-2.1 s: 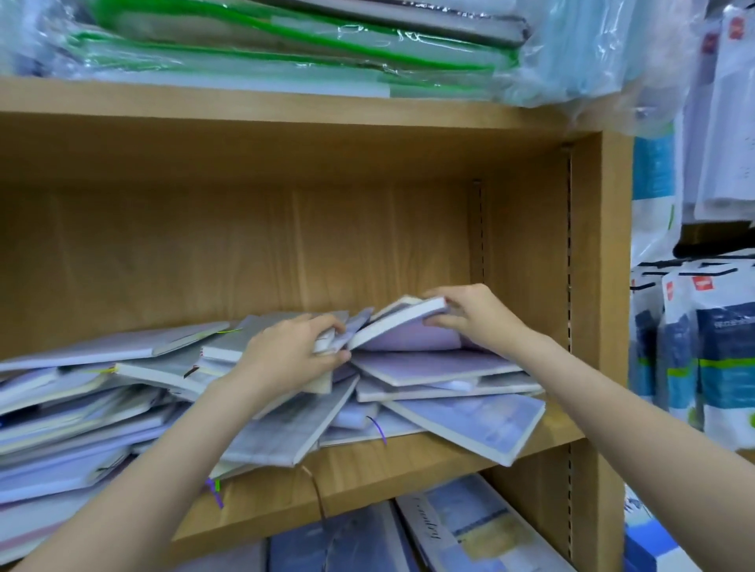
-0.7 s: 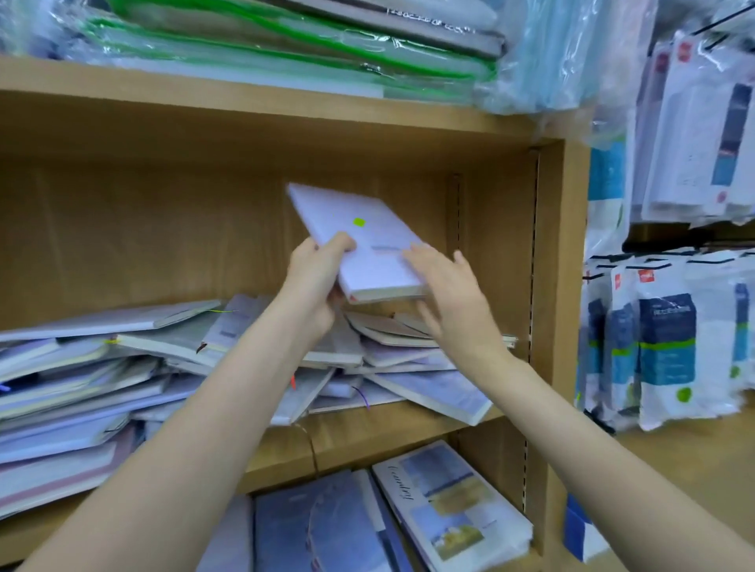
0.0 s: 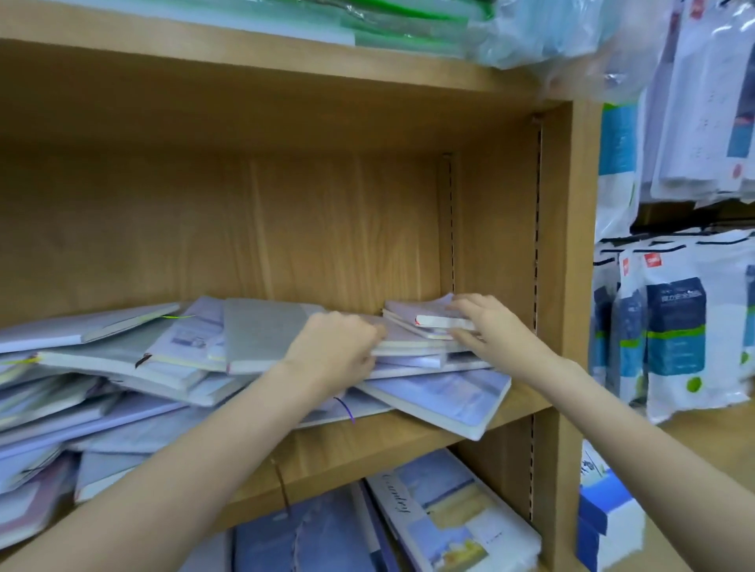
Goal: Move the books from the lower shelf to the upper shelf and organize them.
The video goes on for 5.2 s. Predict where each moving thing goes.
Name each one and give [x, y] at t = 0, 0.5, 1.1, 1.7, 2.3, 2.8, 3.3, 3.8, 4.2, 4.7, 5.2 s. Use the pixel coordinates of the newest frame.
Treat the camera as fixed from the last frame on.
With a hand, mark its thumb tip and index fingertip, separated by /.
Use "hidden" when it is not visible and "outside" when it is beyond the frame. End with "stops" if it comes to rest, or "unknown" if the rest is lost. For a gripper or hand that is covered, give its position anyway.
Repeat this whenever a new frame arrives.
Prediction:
small lavender notebook with green sticker: [427, 314] [450, 331] stops
pink and lavender notebook pair: [403, 337] [408, 332] [366, 279] [365, 313] [395, 500] outside [446, 548] [438, 509] [446, 512] stops
gray notebook with red ribbon: [269, 333] [269, 333] [269, 333] [269, 333] [269, 333] [269, 333] [269, 333] [269, 333] [269, 333] [328, 390] [428, 252]
small lavender patterned notebook: [192, 336] [192, 336] [192, 336] [192, 336] [192, 336] [192, 336] [192, 336] [192, 336] [192, 336] [192, 336] [310, 324]
left hand: [374, 338]/[377, 324] [366, 316]/[353, 304] [286, 262]/[277, 245] [296, 375]/[292, 326] [294, 491]/[300, 456] outside outside/[377, 523] outside/[403, 536] [312, 565]/[347, 512] [269, 464]/[259, 392] [271, 328]/[267, 338]
right hand: [447, 325]/[444, 301] [405, 351]/[410, 313] [384, 256]/[389, 254] [459, 283]/[457, 260] [473, 481]/[459, 457] outside [511, 554]/[488, 501] [466, 535]/[467, 504] [484, 520]/[478, 476] [377, 405]/[364, 373] [464, 261]/[445, 241]

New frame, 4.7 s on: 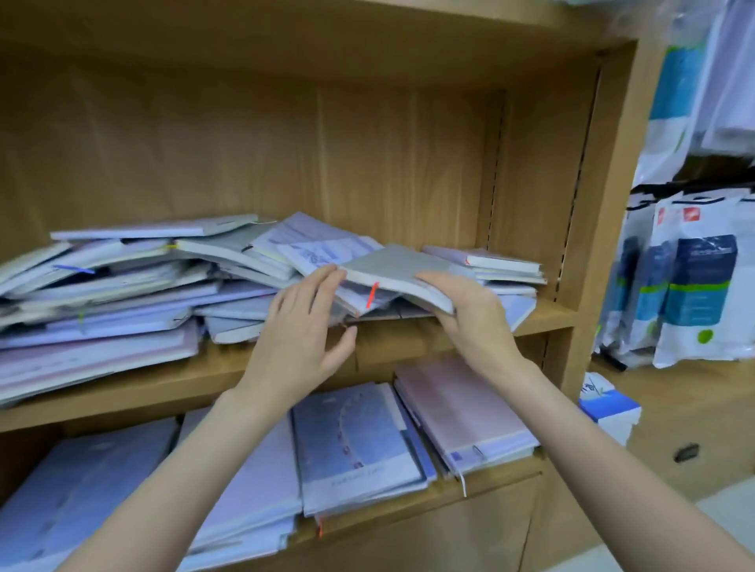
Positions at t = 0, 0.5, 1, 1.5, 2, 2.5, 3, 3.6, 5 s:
gray notebook with red ribbon: [399, 274] [482, 180] [490, 254] [496, 259] stops
small lavender patterned notebook: [330, 259] [373, 233] [406, 241] [418, 218] [460, 237] [481, 251] stops
white notebook with photo cover: [432, 274] [432, 274] [432, 274] [432, 274] [432, 274] [423, 282] [436, 200] [357, 178] [468, 396]
lavender notebook with cream pages: [295, 233] [295, 233] [295, 233] [295, 233] [348, 236] [341, 246] [329, 216] [346, 256] [346, 256]
left hand: [349, 325]/[340, 278] [353, 229]/[346, 239] [433, 239]/[425, 242] [374, 272]/[368, 213] [343, 230]/[335, 228] [336, 258]/[338, 239] [306, 227]/[303, 232] [415, 260]/[358, 186] [435, 403]/[409, 373]
right hand: [428, 296]/[418, 274] [511, 187]/[497, 170] [533, 260]/[529, 245] [467, 226]/[461, 220] [465, 240]/[468, 221] [395, 273]/[404, 269] [449, 135]/[446, 149] [358, 122]/[348, 117] [502, 399]/[506, 371]

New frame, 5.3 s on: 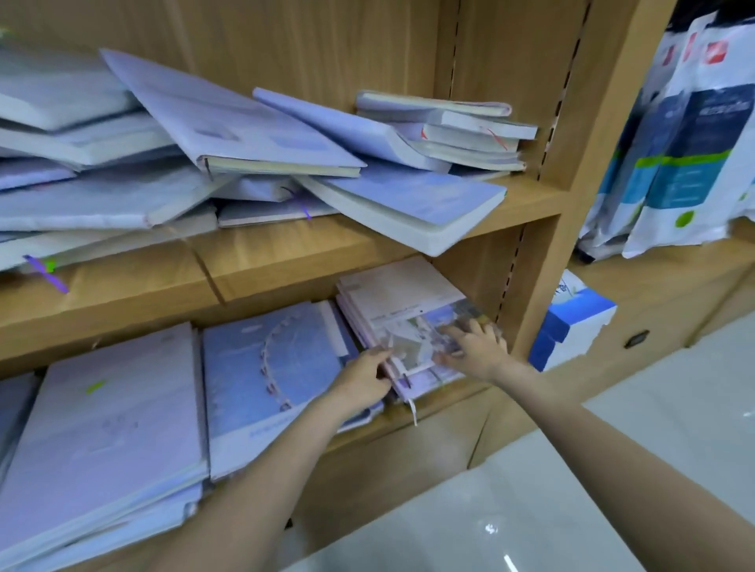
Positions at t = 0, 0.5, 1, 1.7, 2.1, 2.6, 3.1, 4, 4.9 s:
thick blue notebook with green ribbon: [413, 200] [413, 200] [361, 109] outside hidden hidden hidden hidden hidden
lavender notebook with cream pages: [230, 121] [230, 121] [269, 94] [217, 102] [217, 102] outside [388, 78] [401, 91] [401, 91]
gray plaid notebook with pink sticker: [106, 198] [106, 198] [106, 198] [106, 198] [106, 198] [106, 198] [106, 198] [106, 198] [55, 71]
gray notebook with yellow ribbon: [53, 88] [53, 88] [53, 88] [53, 88] [53, 88] [53, 88] [127, 62] [49, 95] [49, 95]
left hand: [387, 376]/[392, 345] [306, 293]/[350, 236] [236, 115]/[248, 78] [180, 131]/[183, 103] [167, 123]/[169, 59] [66, 227]/[45, 118] outside outside outside
right hand: [434, 352]/[439, 327] [448, 246]/[486, 184] [466, 144]/[450, 100] [509, 61]/[517, 49] [389, 102]/[422, 44] outside [337, 97]/[340, 66] [165, 267]/[133, 179] outside

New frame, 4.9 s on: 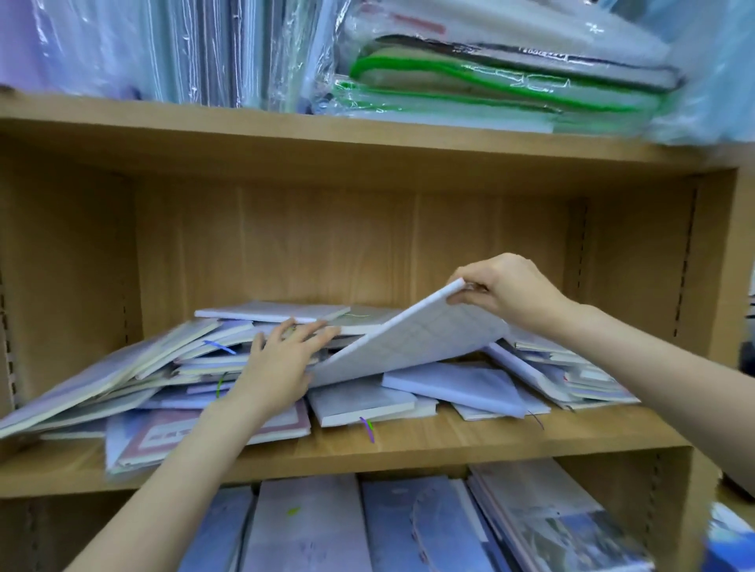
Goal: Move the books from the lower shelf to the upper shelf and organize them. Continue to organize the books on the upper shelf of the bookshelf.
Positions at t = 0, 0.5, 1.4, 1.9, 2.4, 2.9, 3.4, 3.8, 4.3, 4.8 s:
gray plaid notebook with pink sticker: [407, 339] [412, 371] outside [448, 564] [431, 540] [431, 533] stops
gray notebook with yellow ribbon: [366, 318] [366, 318] [366, 318] [366, 318] [366, 318] [366, 318] [355, 339] [406, 313] [451, 332] [414, 344]
left hand: [303, 362]/[338, 311] [294, 395]/[300, 386] outside [381, 549]/[353, 501] outside/[399, 555] [343, 429]/[357, 386] [297, 393]/[295, 350] [296, 366]/[293, 347] [369, 413]/[375, 376] [378, 395]/[393, 343]
right hand: [446, 294]/[458, 290] [444, 352]/[464, 347] outside [488, 547]/[490, 490] outside/[484, 535] [462, 417]/[464, 383] [359, 366]/[365, 336] [420, 299]/[421, 292] [471, 336]/[485, 337] [460, 356]/[454, 327]

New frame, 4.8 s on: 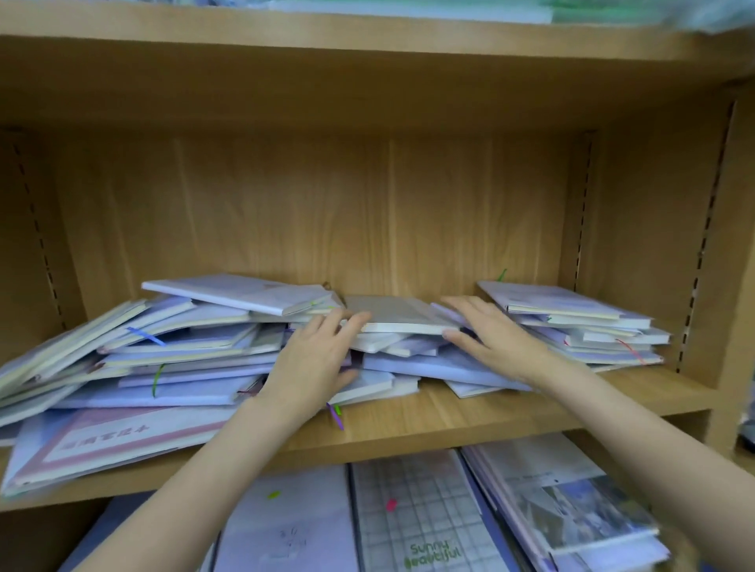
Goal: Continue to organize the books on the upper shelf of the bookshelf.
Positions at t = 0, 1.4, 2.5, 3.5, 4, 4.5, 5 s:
gray notebook with yellow ribbon: [395, 314] [424, 319] stops
large plain purple notebook: [195, 376] [242, 340] [201, 343] outside [422, 515] [433, 505] [433, 505]
left hand: [351, 376]/[364, 316] [193, 403]/[178, 319] outside/[18, 445] outside outside/[368, 552] [153, 499]/[178, 451] [94, 500]/[117, 454]
right hand: [443, 326]/[437, 293] [260, 308]/[279, 302] [132, 312]/[128, 292] outside/[388, 559] outside/[449, 538] [348, 492]/[346, 466] [172, 442]/[194, 401]

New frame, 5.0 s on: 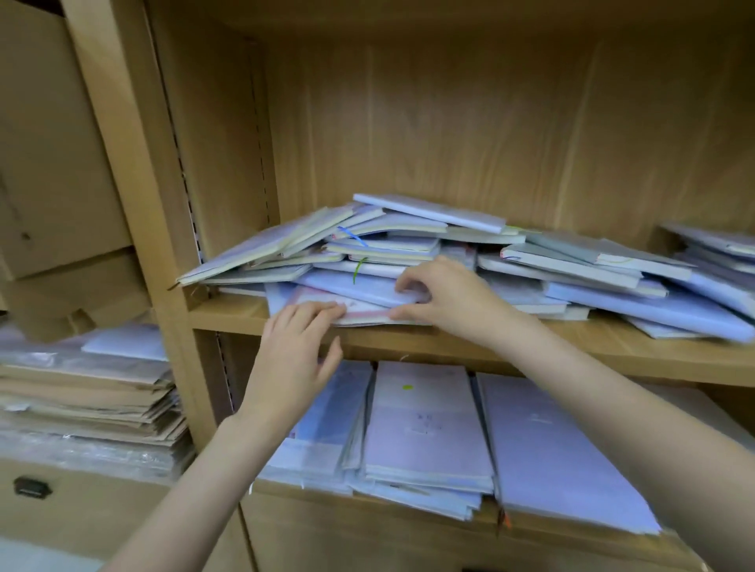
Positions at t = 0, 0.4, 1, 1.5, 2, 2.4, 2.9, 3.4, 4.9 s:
large light blue notebook with sea cover: [360, 288] [350, 278] [361, 194] [372, 295] [451, 285] [537, 532] [503, 466] [422, 452] [553, 441]
left hand: [336, 337]/[342, 311] [311, 331]/[326, 307] [329, 303]/[303, 234] [315, 342]/[300, 281] [237, 362]/[221, 319] [363, 476]/[342, 428] [460, 448]/[415, 382] [388, 463]/[370, 433] [487, 479]/[505, 448]
right hand: [384, 311]/[393, 284] [408, 298]/[404, 285] [397, 129]/[399, 127] [440, 325]/[402, 303] [539, 280]/[555, 243] [632, 512]/[608, 481] [540, 498]/[503, 473] [483, 547]/[474, 472] [586, 478]/[592, 450]

